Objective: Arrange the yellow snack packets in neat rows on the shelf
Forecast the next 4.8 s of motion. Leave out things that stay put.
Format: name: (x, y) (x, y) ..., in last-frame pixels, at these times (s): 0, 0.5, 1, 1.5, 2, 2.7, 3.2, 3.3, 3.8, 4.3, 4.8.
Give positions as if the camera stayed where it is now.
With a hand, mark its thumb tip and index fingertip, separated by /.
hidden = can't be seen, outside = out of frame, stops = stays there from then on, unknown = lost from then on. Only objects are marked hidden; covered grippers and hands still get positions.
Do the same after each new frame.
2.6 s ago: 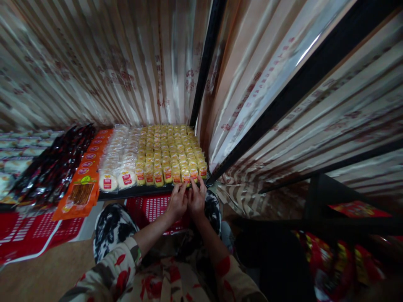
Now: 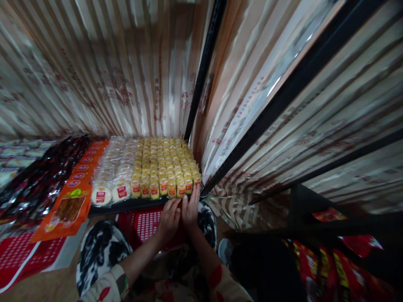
yellow snack packet with red label: (188, 186) (189, 182) (189, 179) (188, 177) (187, 176) hidden hidden hidden hidden hidden hidden
left hand: (178, 209)/(181, 201) (177, 204)/(179, 194) (177, 205)/(181, 196) (177, 198)/(180, 193) (177, 198)/(180, 193) (179, 184)/(185, 179) (196, 168)/(197, 167) (195, 169)/(196, 167) (192, 164)/(190, 157) (187, 161)/(183, 154) (179, 159)/(173, 153)
right hand: (187, 197)/(196, 186) (187, 183)/(200, 176) (187, 180)/(201, 173) (187, 177)/(198, 171) stops

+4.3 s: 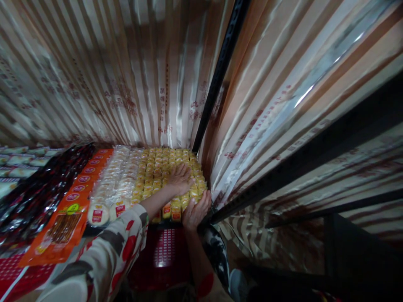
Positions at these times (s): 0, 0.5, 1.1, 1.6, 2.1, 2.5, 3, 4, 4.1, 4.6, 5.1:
yellow snack packet with red label: hidden hidden hidden hidden (193, 199) (194, 199) (194, 209) (194, 207) stops
left hand: (194, 178)/(190, 169) (185, 174)/(178, 166) (193, 173)/(188, 165) (186, 200)/(190, 192) (173, 232)/(180, 227) (178, 230)/(183, 224) (180, 232)/(185, 224) (183, 228)/(189, 220) (183, 226)/(189, 219) (183, 222)/(189, 217) (183, 222)/(190, 217)
right hand: (194, 201)/(206, 191) (194, 200)/(205, 192) (194, 201)/(205, 192) (195, 200)/(205, 191) (196, 202)/(206, 191) (196, 201)/(206, 191) (197, 221)/(203, 208) (193, 228)/(191, 213) (193, 226)/(191, 212) (190, 223)/(191, 210) (191, 227)/(189, 213)

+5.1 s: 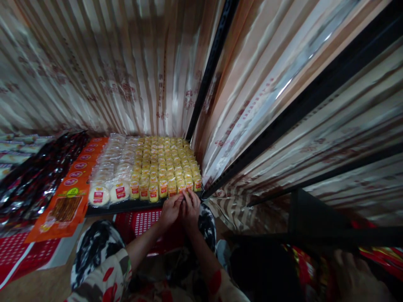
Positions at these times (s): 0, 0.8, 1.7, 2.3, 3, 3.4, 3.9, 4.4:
left hand: (179, 198)/(184, 195) (179, 205)/(185, 201) (180, 205)/(185, 197) (181, 206)/(184, 195) (180, 205)/(185, 194) (171, 204)/(177, 196) (170, 205)/(176, 196) (156, 206)/(161, 199)

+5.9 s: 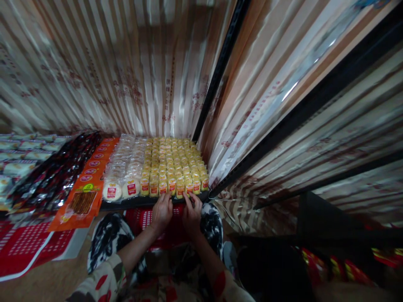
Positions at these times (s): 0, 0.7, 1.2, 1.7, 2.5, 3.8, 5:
left hand: (169, 200)/(173, 194) (163, 203)/(167, 197) (163, 200)/(167, 195) (160, 201)/(161, 191) (161, 199)/(164, 191) (161, 201)/(165, 191) (162, 204)/(164, 189)
right hand: (188, 207)/(184, 194) (175, 183)/(170, 175) (174, 184)/(169, 176) (181, 203)/(176, 192) (182, 205)/(179, 189) (180, 206)/(178, 192) (170, 204)/(168, 190)

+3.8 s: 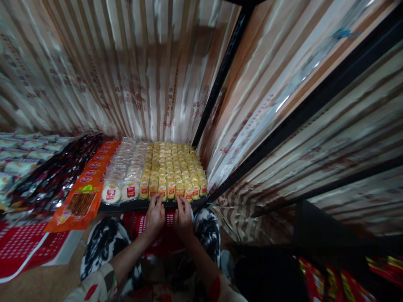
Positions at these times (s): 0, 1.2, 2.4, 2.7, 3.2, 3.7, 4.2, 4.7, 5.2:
right hand: (179, 211)/(178, 196) (168, 209)/(167, 194) (169, 209)/(167, 196) (169, 210)/(166, 197) (168, 210)/(164, 197) stops

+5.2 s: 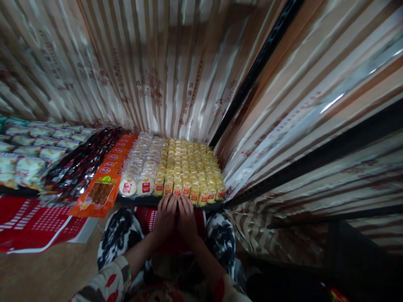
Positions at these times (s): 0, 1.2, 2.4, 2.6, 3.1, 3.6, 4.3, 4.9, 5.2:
left hand: (174, 212)/(177, 200) (163, 214)/(168, 200) (168, 206)/(174, 195) (173, 210)/(181, 200) (199, 212)/(205, 204) (198, 211)/(203, 203) (195, 214)/(202, 203) (189, 219)/(197, 210) (187, 217)/(195, 208)
right hand: (180, 212)/(177, 199) (178, 214)/(172, 198) (204, 204)/(211, 191) (207, 203)/(216, 192) (213, 196)/(224, 189) (211, 194)/(223, 188) (207, 192)/(221, 185) (208, 201)/(219, 191) (203, 210)/(205, 198)

